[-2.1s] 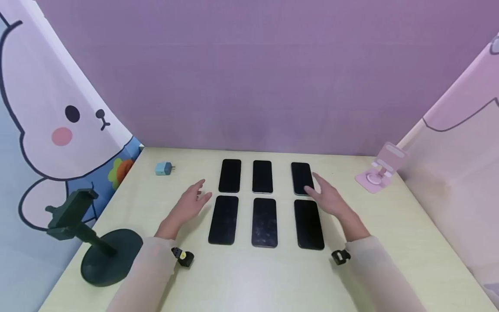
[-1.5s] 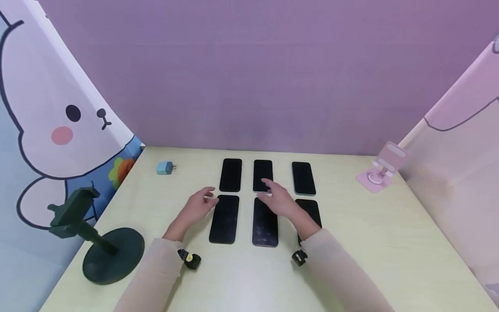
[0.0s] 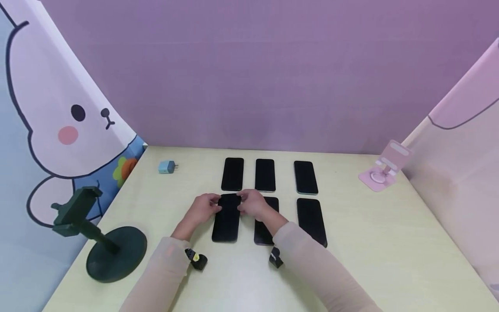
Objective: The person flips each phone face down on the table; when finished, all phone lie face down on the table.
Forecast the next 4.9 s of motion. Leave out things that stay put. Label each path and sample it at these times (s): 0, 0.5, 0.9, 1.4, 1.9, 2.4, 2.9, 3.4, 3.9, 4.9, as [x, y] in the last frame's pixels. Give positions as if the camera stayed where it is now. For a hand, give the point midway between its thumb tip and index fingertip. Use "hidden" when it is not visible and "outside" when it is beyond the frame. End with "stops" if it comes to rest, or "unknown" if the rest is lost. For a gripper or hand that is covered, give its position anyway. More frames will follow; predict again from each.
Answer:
left hand: [219, 203] [225, 202] [230, 196] [230, 192] [227, 190] [220, 192] [217, 199] [217, 201] [217, 202] [253, 199]
right hand: [235, 202] [235, 193] [235, 191] [234, 191] [229, 195] [230, 202] [233, 204] [233, 204] [233, 205] [272, 201]

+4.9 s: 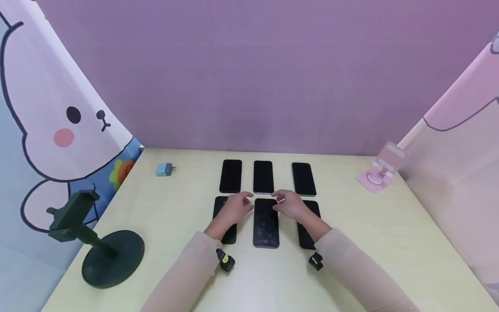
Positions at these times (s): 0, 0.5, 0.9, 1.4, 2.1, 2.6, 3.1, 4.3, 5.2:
left hand: [252, 201] [257, 206] [257, 206] [257, 205] [265, 202] [265, 197] [263, 195] [254, 199] [253, 204]

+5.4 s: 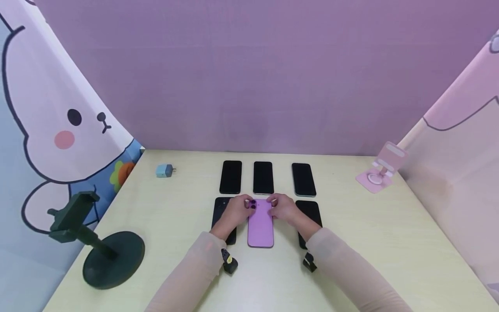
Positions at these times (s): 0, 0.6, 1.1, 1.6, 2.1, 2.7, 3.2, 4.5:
left hand: [253, 206] [272, 200] [298, 209] [299, 211] [300, 212] [305, 211] [310, 209] [307, 198]
right hand: [266, 208] [297, 198] [315, 212] [315, 213] [316, 211] [319, 205] [318, 198] [312, 202]

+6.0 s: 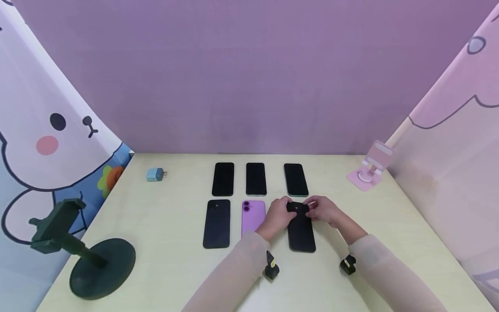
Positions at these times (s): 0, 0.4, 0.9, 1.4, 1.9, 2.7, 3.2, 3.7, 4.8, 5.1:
left hand: [293, 208] [293, 209] [290, 191] [290, 187] [289, 188] [296, 189] [300, 180] [300, 180] [291, 180] [286, 184]
right hand: [304, 212] [304, 212] [307, 187] [302, 189] [301, 189] [306, 180] [305, 175] [303, 177] [297, 185] [297, 187]

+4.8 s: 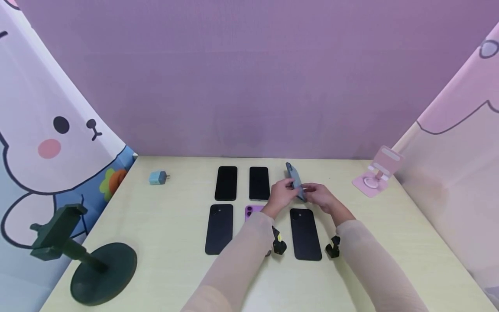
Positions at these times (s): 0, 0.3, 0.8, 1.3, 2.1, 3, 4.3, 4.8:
left hand: [296, 185] [290, 188] [289, 191] [289, 191] [284, 192] [250, 190] [251, 192] [253, 193]
right hand: [301, 190] [302, 192] [302, 193] [302, 193] [299, 187] [265, 191] stops

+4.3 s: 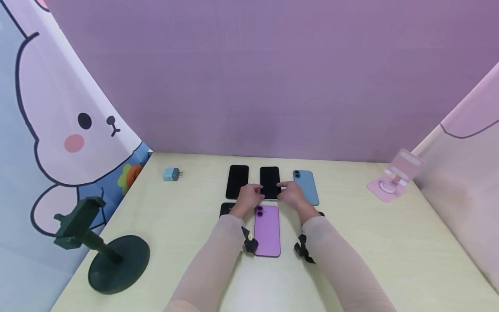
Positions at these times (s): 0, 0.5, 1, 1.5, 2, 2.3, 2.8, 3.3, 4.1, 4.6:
left hand: [262, 192] [263, 193] [268, 190] [271, 184] [272, 180] [272, 180] [269, 178] [266, 181] [258, 188] [259, 192]
right hand: [277, 191] [277, 189] [276, 184] [278, 179] [276, 181] [276, 181] [271, 186] [272, 190] stops

